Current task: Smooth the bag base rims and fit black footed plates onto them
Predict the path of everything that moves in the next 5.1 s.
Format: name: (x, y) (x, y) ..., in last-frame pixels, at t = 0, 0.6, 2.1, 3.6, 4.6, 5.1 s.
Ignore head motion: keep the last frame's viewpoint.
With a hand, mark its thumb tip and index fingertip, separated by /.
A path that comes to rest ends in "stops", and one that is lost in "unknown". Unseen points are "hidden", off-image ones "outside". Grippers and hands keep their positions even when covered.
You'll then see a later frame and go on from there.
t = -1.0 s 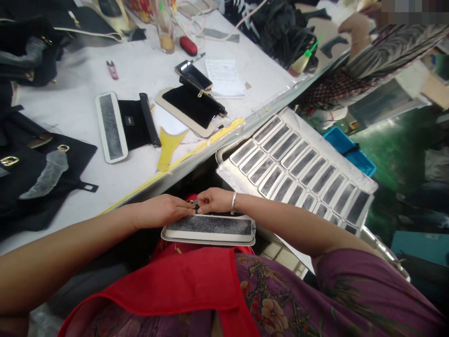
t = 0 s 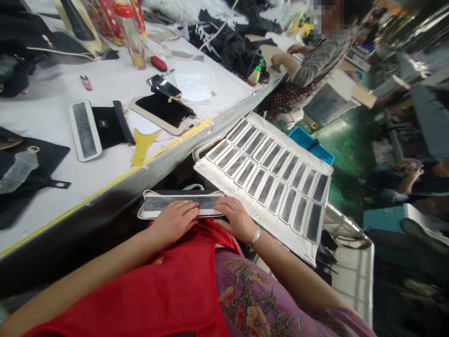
black bag with white-rimmed gray base: (182, 203) (183, 198) (180, 191) (168, 190) (183, 197) (184, 208)
left hand: (193, 220)/(197, 212) (195, 211)/(193, 212) (173, 206)/(170, 207) (148, 205)/(147, 206) (159, 214)/(156, 219) (150, 218)/(152, 217)
right hand: (216, 221)/(214, 210) (211, 212)/(220, 211) (193, 205)/(187, 215) (167, 204)/(159, 214) unknown

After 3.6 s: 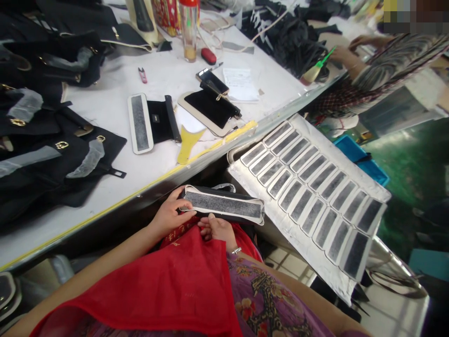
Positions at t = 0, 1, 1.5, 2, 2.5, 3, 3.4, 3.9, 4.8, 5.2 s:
black bag with white-rimmed gray base: (222, 205) (242, 219) (243, 232) (249, 239) (249, 239) (252, 222) (260, 222) (260, 226) (247, 230) (243, 230)
yellow plastic scraper: (188, 144) (188, 144) (188, 144) (190, 141) (278, 216) (276, 220) (274, 217) (276, 221) (252, 202) (297, 221)
left hand: (193, 210)/(191, 210) (203, 223)/(200, 227) (195, 225)/(197, 224) (191, 164)/(181, 157) (273, 249)/(260, 244) (276, 197)/(270, 200) (277, 198)/(268, 208) (273, 211)/(261, 218) (251, 224)/(244, 210) (270, 242)/(267, 208)

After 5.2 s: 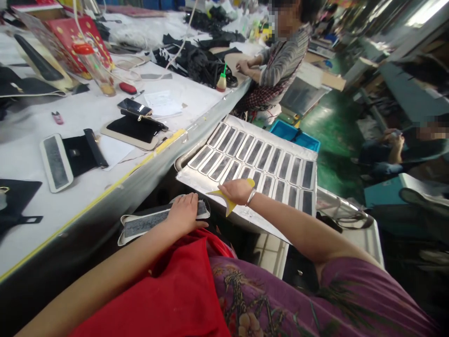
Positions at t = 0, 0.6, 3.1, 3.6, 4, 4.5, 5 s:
black bag with white-rimmed gray base: (163, 220) (161, 218) (157, 218) (147, 218) (151, 218) (151, 215) (146, 214)
yellow plastic scraper: (230, 198) (212, 216) (216, 184) (174, 197) (131, 197) (116, 195) (124, 196)
left hand: (205, 224)/(198, 195) (195, 214)/(199, 190) (198, 218)/(198, 200) (138, 214)/(137, 198) (97, 222)/(129, 212) (98, 226)/(129, 217) unknown
right hand: (217, 187)/(224, 193) (206, 201)/(211, 207) (217, 167)/(205, 185) (160, 176)/(172, 193) (110, 201)/(133, 198) (99, 216)/(121, 208) (106, 210)/(128, 205)

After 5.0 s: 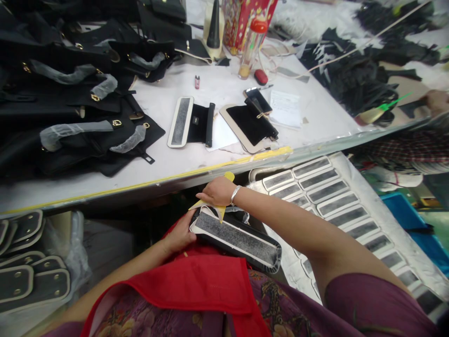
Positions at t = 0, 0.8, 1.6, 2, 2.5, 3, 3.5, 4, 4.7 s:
yellow plastic scraper: (218, 197) (215, 193) (219, 195) (221, 201) (224, 211) (227, 219) (232, 221) (251, 238) (215, 275)
right hand: (197, 196)/(208, 198) (193, 196)/(205, 195) (193, 205)/(204, 201) (194, 205)/(208, 204) (200, 204)/(211, 207) (206, 206)/(215, 209) (214, 208)/(221, 213) (233, 217)/(242, 225) (213, 267)/(213, 262)

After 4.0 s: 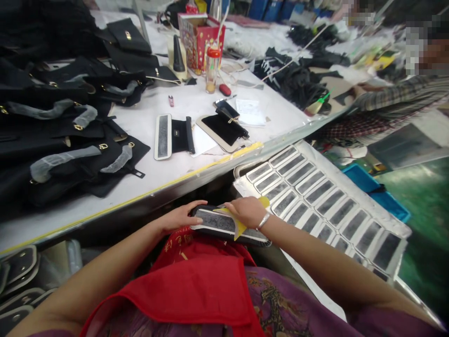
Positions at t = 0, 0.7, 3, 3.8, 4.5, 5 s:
yellow plastic scraper: (243, 218) (220, 249) (190, 245) (176, 166) (173, 172) (173, 172)
left hand: (204, 219)/(209, 204) (192, 205)/(204, 201) (222, 208)/(218, 196) (176, 169)/(169, 175) (198, 216)/(199, 206) (202, 210)/(204, 207)
right hand: (225, 205)/(235, 212) (217, 249)/(216, 248) (201, 236)/(195, 236) (276, 223)/(275, 215) (270, 234)/(266, 221) (274, 229)/(266, 222)

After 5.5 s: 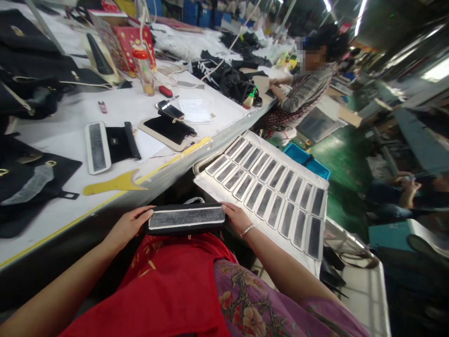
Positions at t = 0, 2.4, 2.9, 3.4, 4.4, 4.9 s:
black bag with white-rimmed gray base: (187, 218) hidden hidden (159, 228) stops

